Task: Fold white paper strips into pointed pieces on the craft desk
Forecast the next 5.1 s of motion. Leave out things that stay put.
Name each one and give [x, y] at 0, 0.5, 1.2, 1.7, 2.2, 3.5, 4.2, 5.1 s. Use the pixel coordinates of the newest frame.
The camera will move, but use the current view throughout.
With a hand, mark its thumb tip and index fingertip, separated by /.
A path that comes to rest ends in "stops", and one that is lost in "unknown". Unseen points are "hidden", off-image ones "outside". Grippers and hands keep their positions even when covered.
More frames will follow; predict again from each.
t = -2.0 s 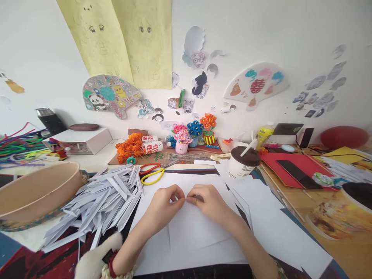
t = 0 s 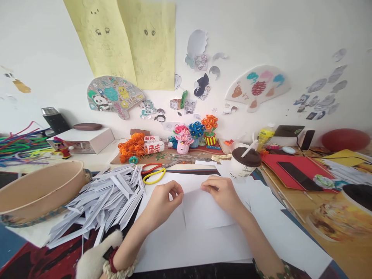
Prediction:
white paper sheet: [210, 208] [209, 217] [208, 193] [196, 208] [179, 229] [182, 229] [182, 230] [177, 238]
left hand: [181, 195]/[181, 198] [182, 190]/[185, 189] [180, 185]/[181, 189] [180, 197]/[177, 200] [190, 195]/[190, 196] stops
right hand: [204, 184]/[203, 192] [204, 185]/[204, 193] [242, 162]/[224, 157] [200, 187]/[200, 190] [191, 193]/[191, 199] [194, 192]/[192, 198] [195, 191]/[192, 197] [191, 192]/[192, 199]

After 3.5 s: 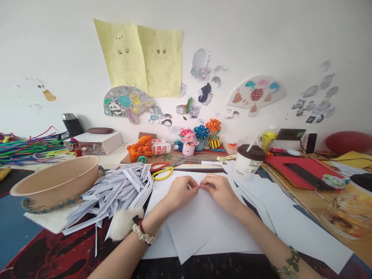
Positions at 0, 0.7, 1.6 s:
white paper sheet: [192, 221] [192, 221] [187, 229]

